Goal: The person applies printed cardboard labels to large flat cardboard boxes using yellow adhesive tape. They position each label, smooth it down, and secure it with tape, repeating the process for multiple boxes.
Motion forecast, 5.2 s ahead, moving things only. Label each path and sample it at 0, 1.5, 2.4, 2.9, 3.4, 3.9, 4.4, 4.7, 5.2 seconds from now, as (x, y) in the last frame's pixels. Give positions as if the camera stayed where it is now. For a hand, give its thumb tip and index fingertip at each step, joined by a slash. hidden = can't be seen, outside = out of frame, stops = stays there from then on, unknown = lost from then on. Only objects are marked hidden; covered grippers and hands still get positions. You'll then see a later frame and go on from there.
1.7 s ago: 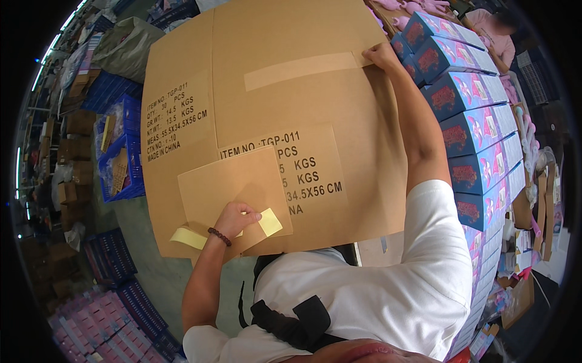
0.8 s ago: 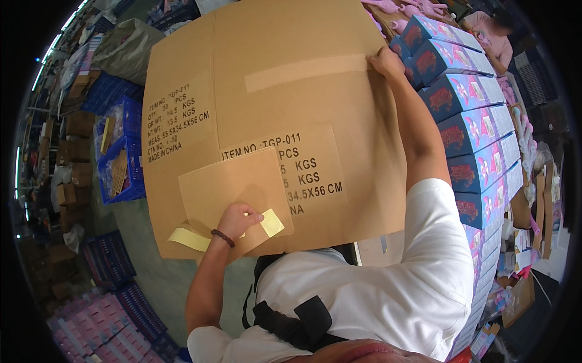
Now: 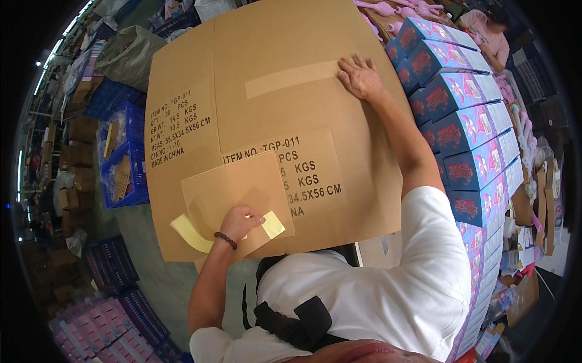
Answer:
kraft sticker strip with folded yellow tip: (249, 240) (221, 225) (204, 246) (244, 260) (319, 289) (352, 300) (377, 308) (377, 308) (353, 321)
narrow yellow backing strip: (193, 235) (173, 235) (177, 218) (267, 259) (358, 323) outside outside hidden hidden
left hand: (263, 219)/(256, 221) (217, 196)/(215, 197) (146, 183)/(162, 178) (235, 245)/(238, 243) (320, 281)/(320, 280) (363, 294)/(360, 292) (387, 304)/(384, 303) (381, 306)/(377, 305) (358, 318)/(361, 311)
right hand: (342, 74)/(342, 61) (333, 80)/(336, 69) (203, 238)/(201, 229) (260, 268)/(268, 250) (373, 328)/(372, 322) outside outside outside outside

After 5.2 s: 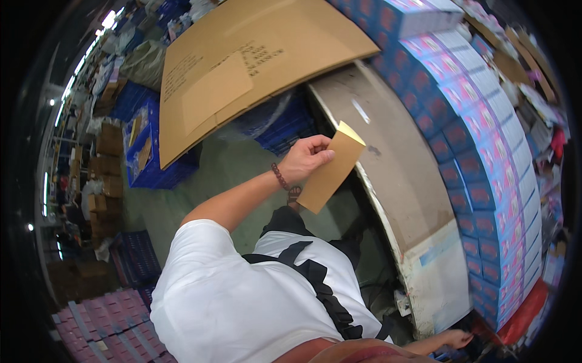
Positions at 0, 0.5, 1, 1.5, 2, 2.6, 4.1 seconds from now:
blank kraft sheets: (218, 89) (218, 89) (226, 96) (224, 98) (221, 102) (334, 119) (369, 141)
kraft sticker strip with folded yellow tip: (332, 169) (251, 115) (274, 81) (267, 80) (246, 89) (376, 152) (383, 180)
left hand: (332, 154)/(336, 151) (239, 113)/(246, 113) (223, 84)/(218, 73) (219, 80)/(217, 75) (221, 82)/(222, 80) (236, 69)/(235, 57) (328, 107)/(315, 92)
right hand: (471, 335)/(473, 334) (263, 124)/(266, 114) (281, 70)/(280, 72) (272, 67)/(269, 69) (251, 81)/(252, 83) (386, 148)/(387, 145) (395, 176)/(395, 176)

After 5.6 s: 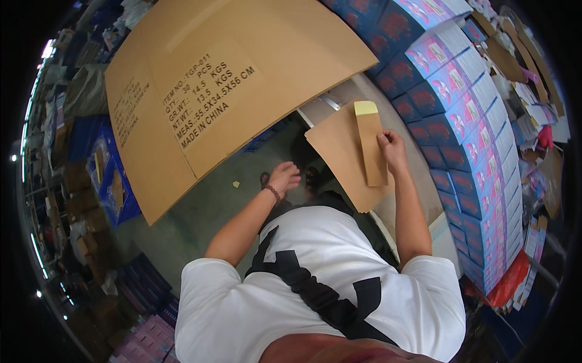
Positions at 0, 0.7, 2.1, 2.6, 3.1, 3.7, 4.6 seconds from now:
large flattened cardboard box: (205, 77) (205, 77) (205, 77) (201, 72) (204, 71) (197, 70) (185, 79)
printed TGP-011 kraft label: (205, 98) (205, 98) (228, 119) (264, 114) (266, 80) (256, 73) (209, 85)
kraft sticker strip with folded yellow tip: (371, 143) (360, 119) hidden hidden hidden hidden hidden
left hand: (295, 166)/(292, 163) (241, 181)/(244, 175) (221, 171)/(223, 154) (163, 176)/(145, 170) (144, 179)/(146, 180) (136, 182)/(134, 182) (127, 198)/(133, 199)
right hand: (379, 133)/(377, 132) (354, 98)/(356, 94) (259, 157)/(259, 153) (283, 132)/(280, 128) (283, 99)/(285, 96) (274, 93)/(274, 90) (222, 107)/(223, 105)

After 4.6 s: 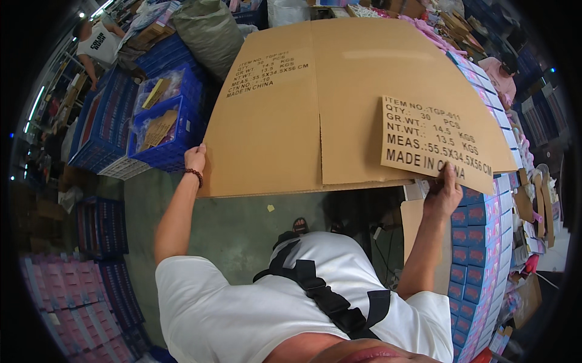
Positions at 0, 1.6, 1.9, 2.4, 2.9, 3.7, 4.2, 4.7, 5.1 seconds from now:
large flattened cardboard box: (346, 100) (438, 74) (190, 127) (286, 118) (294, 128) (301, 125) (309, 120) (312, 119) (328, 115)
printed TGP-011 kraft label: (432, 141) hidden (337, 103) (317, 150) (364, 115) (362, 143) (355, 143) (356, 142) (355, 134)
left hand: (203, 143)/(205, 149) outside (272, 107)/(269, 102) (305, 177)/(307, 173) (316, 235)/(320, 228) (211, 223)/(215, 219) (223, 217)/(226, 214) (213, 217)/(220, 222) (294, 148)/(289, 145)

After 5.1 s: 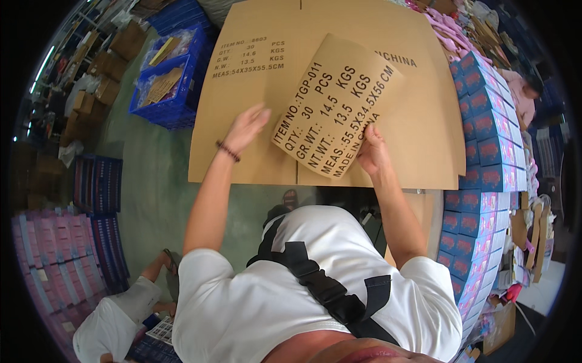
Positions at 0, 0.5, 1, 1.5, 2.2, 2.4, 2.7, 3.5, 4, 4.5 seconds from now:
printed TGP-011 kraft label: (336, 107) (326, 110) (309, 130) (299, 145) (273, 159) (248, 155) (209, 145) (196, 137) (187, 126) (178, 118)
left hand: (266, 113)/(265, 110) (305, 79)/(309, 83) (303, 94)/(304, 96) (333, 102)/(331, 98) (299, 112)/(300, 110) (261, 104)/(264, 105) (217, 97)/(221, 99) (212, 103)/(217, 105) (203, 92)/(205, 94) (198, 76)/(201, 86)
right hand: (369, 124)/(361, 122) (371, 137)/(364, 135) (375, 104)/(368, 100) (345, 111)/(342, 108) (316, 115)/(313, 113) (279, 104)/(279, 103) (240, 93)/(240, 93) (226, 103)/(229, 99) (216, 95)/(220, 90) (214, 80)/(207, 76)

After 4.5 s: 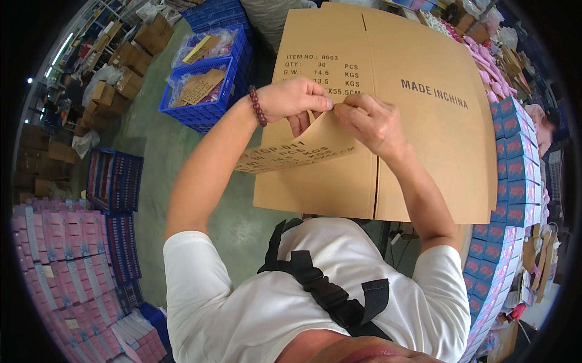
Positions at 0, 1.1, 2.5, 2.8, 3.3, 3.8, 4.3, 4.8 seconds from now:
printed TGP-011 kraft label: (296, 148) (354, 128) (493, 311) (487, 252) (507, 120) (499, 96) (462, 74) (402, 64)
large yellow backing sheet: hidden (350, 106) (306, 81) (302, 233) (291, 217) (327, 175) (388, 245) (363, 212)
left hand: (331, 105)/(327, 116) (337, 87)/(335, 91) (332, 17)/(344, 28) (351, 194)/(386, 151) (331, 159)/(337, 123) (351, 78)/(354, 55) (443, 71)/(428, 70) (401, 18)/(389, 20)
right hand: (347, 114)/(343, 110) (405, 141)/(409, 144) unknown

